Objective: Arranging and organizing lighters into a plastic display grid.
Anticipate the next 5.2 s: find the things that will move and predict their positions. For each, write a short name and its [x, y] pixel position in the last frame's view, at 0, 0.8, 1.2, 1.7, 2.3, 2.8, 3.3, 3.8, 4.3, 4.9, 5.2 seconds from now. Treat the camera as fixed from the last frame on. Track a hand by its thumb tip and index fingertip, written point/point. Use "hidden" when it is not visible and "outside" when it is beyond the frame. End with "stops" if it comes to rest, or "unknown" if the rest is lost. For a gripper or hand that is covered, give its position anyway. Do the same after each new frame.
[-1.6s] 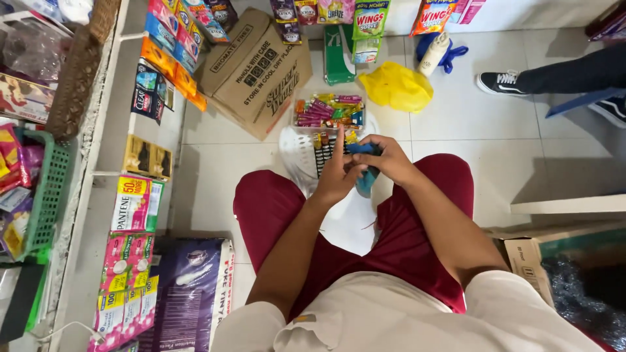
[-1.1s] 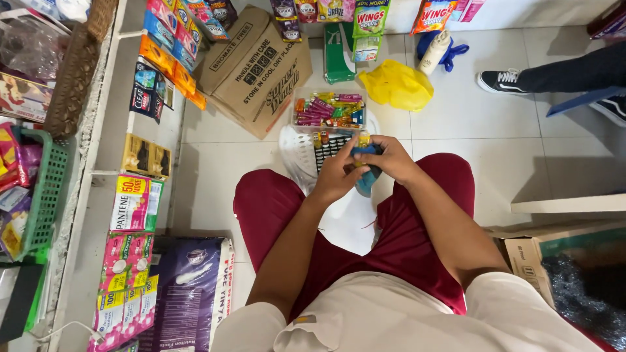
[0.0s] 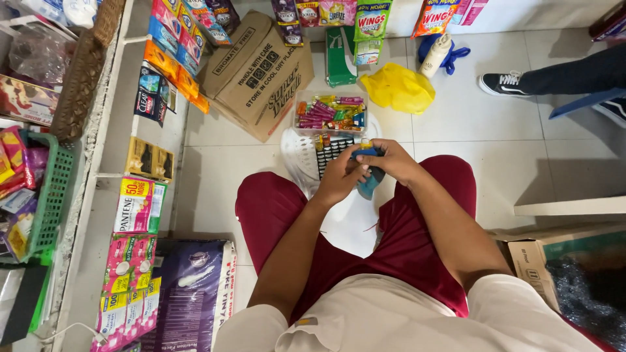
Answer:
blue cleaning cloth: [370, 172] [373, 160] [369, 168] [368, 166] [367, 168] [370, 166] [372, 166] [371, 165] [368, 165] [371, 164] [365, 171]
yellow lighter: [364, 154] [361, 156] [363, 158] [358, 155] [352, 153] [356, 156] [358, 157] [356, 155] [356, 149] [356, 155] [353, 146]
left hand: [365, 165]/[360, 143] [367, 170]/[357, 143] [368, 172]/[361, 138] [362, 168]/[351, 129] [358, 166]/[348, 134] [360, 167]/[353, 135] [362, 168]/[358, 136] [360, 166]/[353, 136] stops
right hand: [355, 162]/[361, 158] [362, 148]/[365, 144] [353, 165]/[361, 144] [357, 159]/[359, 145] [360, 148]/[358, 151] [361, 145]/[362, 150] [361, 141]/[364, 146] [363, 139]/[365, 145] [359, 146]/[363, 149] [362, 143]/[367, 145] [352, 158]/[358, 158]

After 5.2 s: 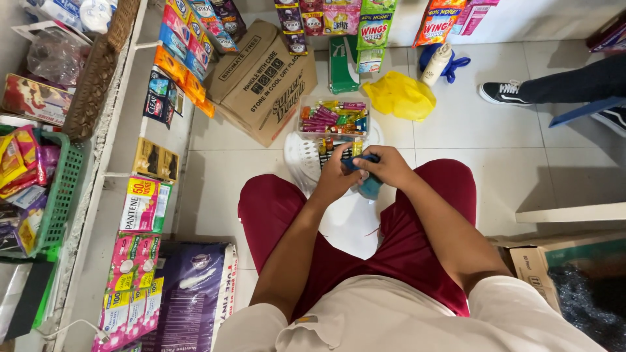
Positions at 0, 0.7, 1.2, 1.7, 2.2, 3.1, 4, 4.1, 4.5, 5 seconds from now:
blue cleaning cloth: [369, 177] [376, 171] [358, 166] [350, 151] [346, 154] [348, 162] [370, 175] [373, 173] [355, 180] [363, 172]
yellow lighter: [357, 153] [361, 152] [347, 149] [347, 157] [348, 161] [340, 150] [346, 157] [353, 162] [342, 162] [342, 151]
left hand: [362, 172]/[355, 143] [360, 169]/[359, 147] [351, 164]/[350, 147] [349, 164]/[356, 159] [348, 163]/[353, 152] [344, 162]/[346, 154] [345, 167]/[344, 142] [350, 169]/[352, 143] [341, 159]/[342, 141] [344, 162]/[333, 128]
right hand: [355, 164]/[361, 165] [369, 146]/[367, 147] [360, 162]/[354, 147] [352, 170]/[353, 143] [348, 178]/[348, 144] [346, 184]/[342, 146] [356, 166]/[358, 163] [361, 161]/[362, 158] [347, 180]/[347, 176] [351, 170]/[352, 168]

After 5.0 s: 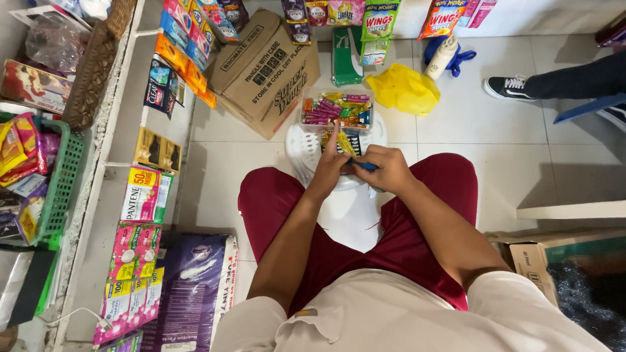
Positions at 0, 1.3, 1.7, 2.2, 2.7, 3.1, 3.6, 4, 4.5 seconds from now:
blue cleaning cloth: [366, 166] [361, 182] [361, 189] [355, 185] [354, 185] stops
yellow lighter: [345, 145] [339, 152] [339, 161] [333, 153] [332, 153] [329, 149] stops
left hand: [347, 156]/[336, 121] [342, 171]/[333, 138] [336, 167]/[333, 159] [332, 166]/[329, 147] [339, 172]/[326, 151] [337, 172]/[322, 151] stops
right hand: [354, 164]/[355, 161] [341, 161]/[346, 154] [342, 166]/[343, 166] [339, 158]/[335, 153] [337, 156]/[336, 155] [334, 154]/[335, 153] stops

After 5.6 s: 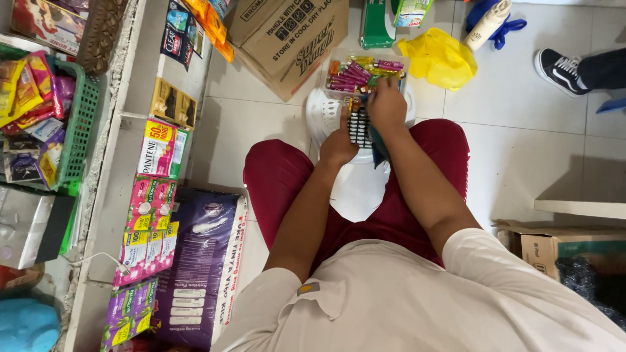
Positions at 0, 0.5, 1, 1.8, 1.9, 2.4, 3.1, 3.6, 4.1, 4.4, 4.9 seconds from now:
blue cleaning cloth: [379, 145] [380, 148] [378, 126] [383, 137] [384, 139] [378, 141] [369, 119] [378, 106] [382, 128] stops
orange lighter: hidden [370, 92] [379, 75] [380, 87] [369, 89] hidden hidden hidden hidden hidden hidden
pink lighter: hidden hidden hidden hidden hidden hidden hidden [384, 39] [381, 80] hidden hidden
left hand: [354, 142]/[342, 108] [356, 142]/[343, 107] [359, 152]/[344, 108] [355, 155]/[343, 107] [356, 159]/[346, 108] [355, 144]/[342, 105] [353, 142]/[341, 102] stops
right hand: [373, 96]/[376, 88] [373, 104]/[378, 98] [381, 72]/[381, 68] [376, 91]/[381, 82] [378, 93]/[380, 85] [357, 96]/[352, 79] [360, 83]/[364, 77] [384, 57]/[384, 48] [379, 90]/[384, 88] [376, 83]/[373, 71] [374, 83]/[376, 72]

